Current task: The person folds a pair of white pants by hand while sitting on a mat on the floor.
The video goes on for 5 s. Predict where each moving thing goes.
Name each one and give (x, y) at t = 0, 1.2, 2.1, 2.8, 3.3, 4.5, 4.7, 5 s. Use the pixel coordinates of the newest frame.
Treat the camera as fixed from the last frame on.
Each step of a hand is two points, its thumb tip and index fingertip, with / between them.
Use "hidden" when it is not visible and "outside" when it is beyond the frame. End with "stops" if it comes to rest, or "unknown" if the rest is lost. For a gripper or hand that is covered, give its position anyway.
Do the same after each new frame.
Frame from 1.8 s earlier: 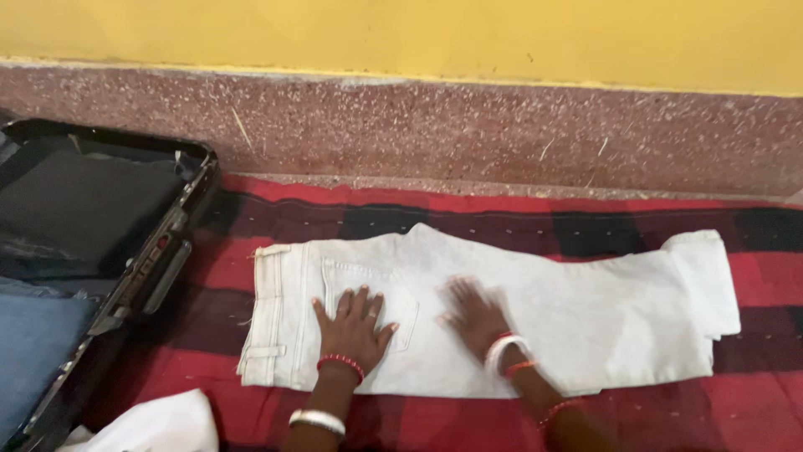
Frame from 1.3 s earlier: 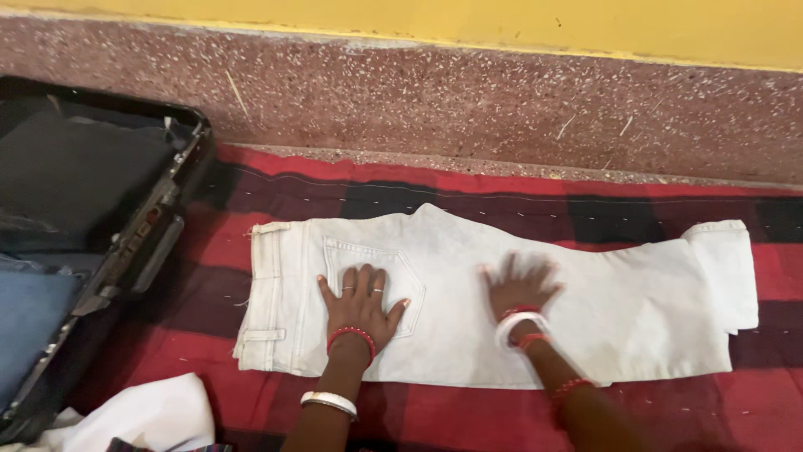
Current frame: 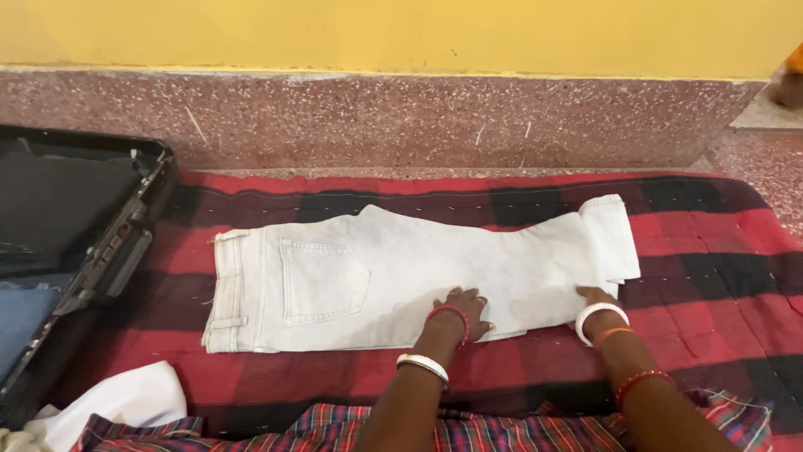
white pants: (429, 279) (434, 275) (475, 283) (465, 283) stops
left hand: (492, 328)/(483, 298) (476, 346)/(472, 303) (464, 347)/(451, 305) (369, 299)/(355, 268) (363, 294)/(350, 267) stops
right hand: (580, 285)/(588, 294) (580, 266)/(584, 273) (645, 282)/(662, 305) (399, 277)/(420, 255) (531, 267)/(545, 244) (379, 267)/(399, 244) (375, 285)/(383, 256) (509, 267)/(525, 245)

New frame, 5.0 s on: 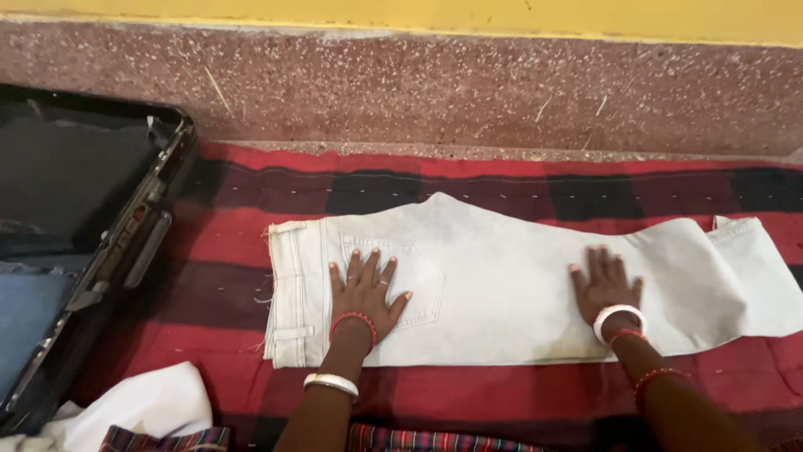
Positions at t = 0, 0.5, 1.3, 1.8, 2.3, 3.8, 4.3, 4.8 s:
left hand: (407, 294)/(391, 258) (403, 296)/(393, 257) (419, 269)/(398, 237) (404, 263)/(367, 237) (376, 266)/(356, 237) (366, 278)/(342, 250) (390, 280)/(357, 256) (422, 301)/(402, 265)
right hand: (568, 271)/(587, 247) (399, 279)/(415, 249) (457, 271)/(472, 243) (460, 271)/(475, 245) (458, 272)/(472, 245) (499, 263)/(514, 234) (522, 284)/(560, 267) (531, 291)/(548, 260)

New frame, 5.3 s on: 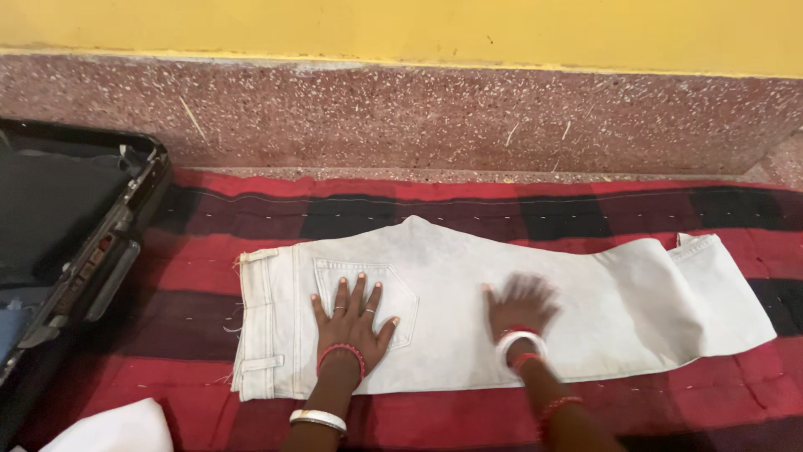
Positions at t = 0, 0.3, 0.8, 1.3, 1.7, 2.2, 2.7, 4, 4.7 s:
white pants: (492, 314) (492, 314) (492, 314) (492, 314) (492, 314) (492, 314) (492, 314) (503, 313) (589, 326)
left hand: (393, 321)/(375, 284) (385, 325)/(374, 287) (389, 316)/(377, 280) (388, 319)/(377, 282) (391, 318)/(378, 282) (389, 319)/(377, 282) (390, 320)/(377, 283) (291, 290)/(238, 289) (458, 261)/(432, 259)
right hand: (486, 291)/(517, 274) (394, 309)/(403, 278) (572, 290)/(601, 275) (412, 299)/(421, 269) (575, 286)/(599, 268) (402, 302)/(418, 271) (565, 289)/(591, 271) (393, 309)/(405, 273) (519, 285)/(510, 289)

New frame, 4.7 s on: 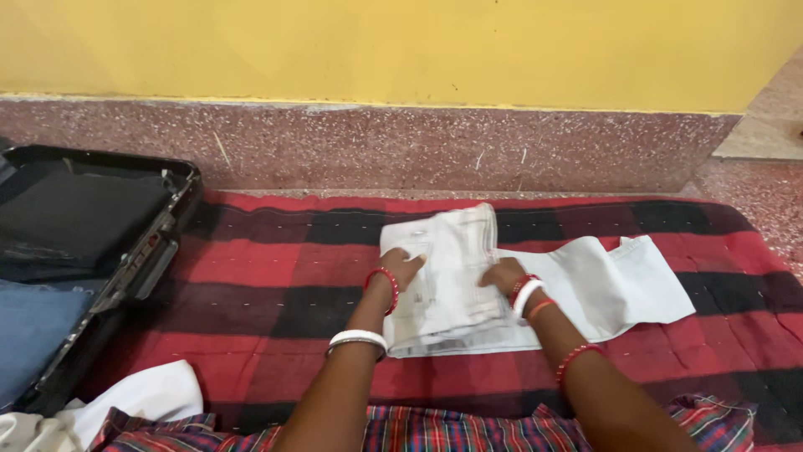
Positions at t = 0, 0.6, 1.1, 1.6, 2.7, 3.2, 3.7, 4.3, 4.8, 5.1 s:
white pants: (521, 291) (524, 289) (515, 294) (432, 289) (417, 294) (417, 294) (417, 294) (413, 291) (404, 287) (407, 287)
left hand: (428, 255)/(409, 256) (428, 287)/(411, 280) (430, 298)/(401, 293) (288, 287)/(269, 281) (399, 293)/(385, 270) (398, 293)/(384, 271) (394, 291)/(383, 269) (276, 303)/(267, 292) (262, 290)/(253, 279) (375, 287)/(357, 265)
right hand: (481, 277)/(475, 281) (442, 296)/(451, 270) (512, 294)/(535, 279) (390, 287)/(414, 254) (472, 295)/(493, 274) (487, 276)/(501, 255) (439, 293)/(455, 273) (380, 298)/(401, 279) (363, 286)/(376, 265) (404, 300)/(409, 273)

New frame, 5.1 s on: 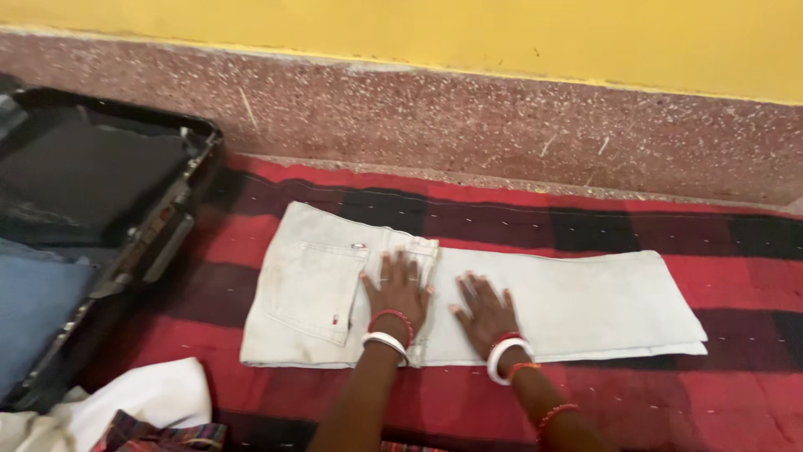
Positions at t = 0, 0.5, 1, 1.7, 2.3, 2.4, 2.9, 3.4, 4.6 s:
white pants: (458, 301) (458, 301) (458, 301) (458, 301) (465, 299) (469, 300) (419, 300) (416, 296) (408, 296)
left hand: (421, 289)/(402, 259) (444, 304)/(426, 271) (444, 307)/(446, 281) (454, 307)/(449, 280) (498, 339)/(491, 308) (489, 336)/(481, 306) (441, 309)/(432, 281) (443, 310)/(436, 289) (446, 309)/(446, 283)
right hand: (454, 308)/(462, 276) (582, 301)/(610, 284) (496, 293)/(506, 263) (515, 307)/(534, 278) (639, 317)/(687, 337) (632, 309)/(672, 316) (504, 334)/(491, 318) (472, 312)/(479, 301) (452, 310)/(452, 289)

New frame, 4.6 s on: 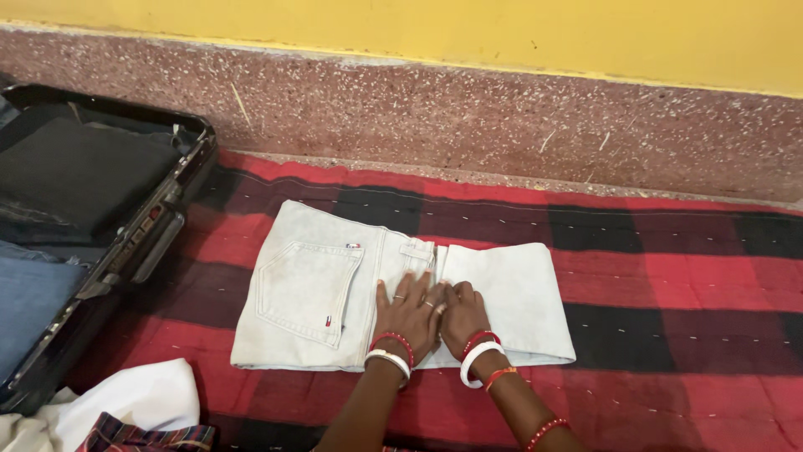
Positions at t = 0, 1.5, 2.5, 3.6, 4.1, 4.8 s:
right hand: (446, 310)/(447, 288) (458, 296)/(471, 263) (513, 290)/(533, 264) (525, 322)/(531, 306) (467, 332)/(470, 301) (443, 301)/(452, 270)

